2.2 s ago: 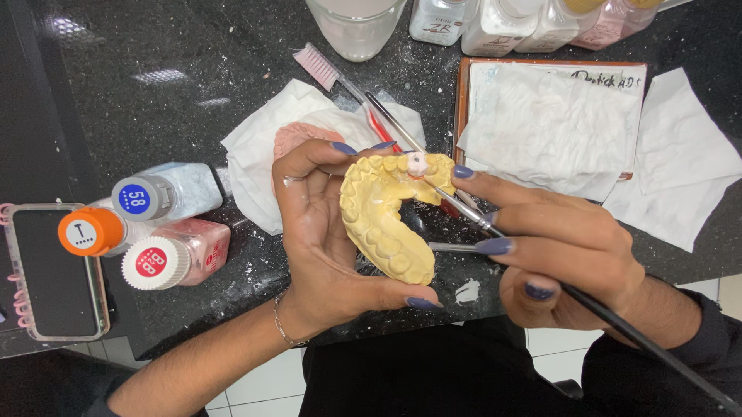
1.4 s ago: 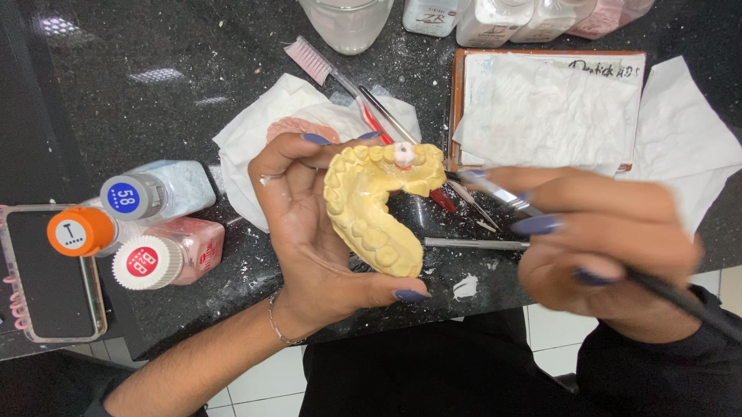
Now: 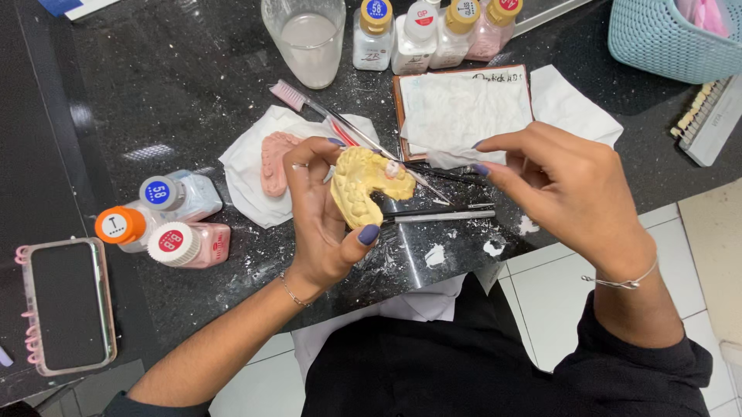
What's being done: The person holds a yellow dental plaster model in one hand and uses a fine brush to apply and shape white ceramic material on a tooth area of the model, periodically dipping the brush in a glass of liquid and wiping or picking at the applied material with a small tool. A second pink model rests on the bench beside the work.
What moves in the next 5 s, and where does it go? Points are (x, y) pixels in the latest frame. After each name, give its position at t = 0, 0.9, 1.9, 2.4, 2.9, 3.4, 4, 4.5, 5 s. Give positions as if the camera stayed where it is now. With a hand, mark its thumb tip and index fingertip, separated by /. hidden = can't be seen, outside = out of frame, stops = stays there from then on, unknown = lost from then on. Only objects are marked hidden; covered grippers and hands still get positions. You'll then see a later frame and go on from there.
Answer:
yellow dental plaster model: (359, 183) (333, 172) (348, 188) (364, 198) (377, 198) (394, 199) (370, 214) (300, 161) (311, 162)
left hand: (374, 230)/(330, 148) (319, 217)/(303, 144) (334, 234)/(313, 156) (363, 245)/(328, 154) (375, 243)/(342, 151) (398, 253)/(365, 176) (391, 280)/(334, 191) (336, 211)/(258, 167) (347, 211)/(267, 165)
right hand: (482, 169)/(485, 144) (536, 225)/(532, 207) (642, 183)/(650, 173) unknown

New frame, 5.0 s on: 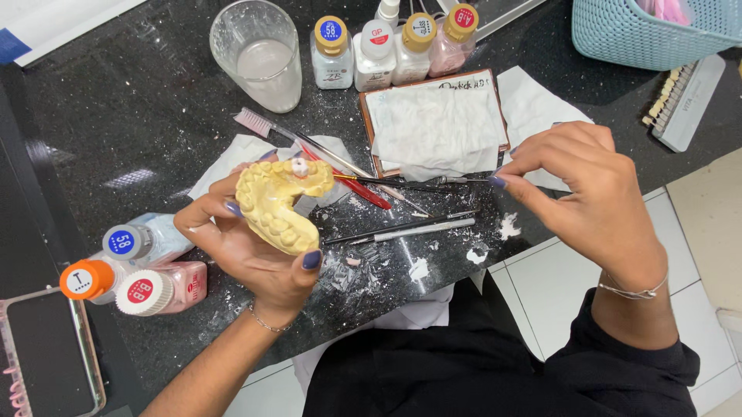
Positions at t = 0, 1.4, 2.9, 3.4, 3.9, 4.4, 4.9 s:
yellow dental plaster model: (276, 199) (372, 179) (368, 135) (372, 145) (370, 183) (378, 180) (370, 149)
dark blue-handled brush: hidden outside hidden hidden hidden (405, 127) (404, 113)
left hand: (315, 248)/(231, 205) (377, 238)/(315, 146) unknown
right hand: (499, 184)/(509, 169) (415, 147)/(391, 158) (412, 122)/(385, 114) (415, 126)/(384, 122) (411, 162)/(364, 144) (421, 157)/(373, 141) (414, 130)/(384, 123)

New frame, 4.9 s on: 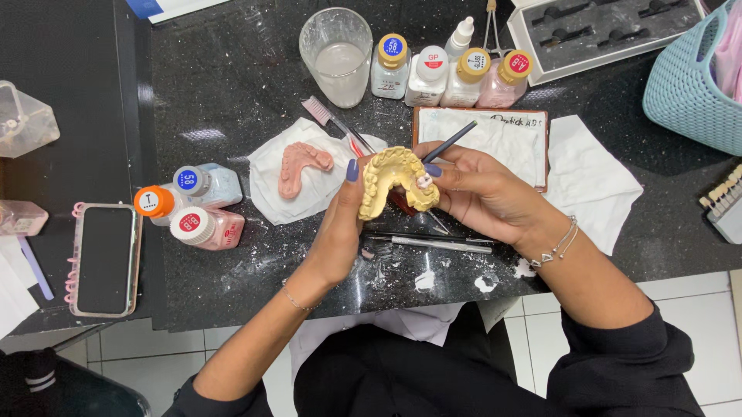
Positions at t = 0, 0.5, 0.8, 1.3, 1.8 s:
yellow dental plaster model: (394, 176) (387, 156) (373, 144) (348, 174) (392, 256)
dark blue-handled brush: (438, 149) (446, 132) (439, 134) (550, 74) (357, 31)
left hand: (347, 170)/(393, 157) (339, 162)/(388, 141) (334, 151)/(384, 126) (309, 152)/(374, 126) (378, 220)/(450, 239)
right hand: (439, 170)/(416, 154) (447, 150)/(418, 147) (447, 152)/(413, 140) (558, 78)/(525, 68) (353, 26)/(347, 19)

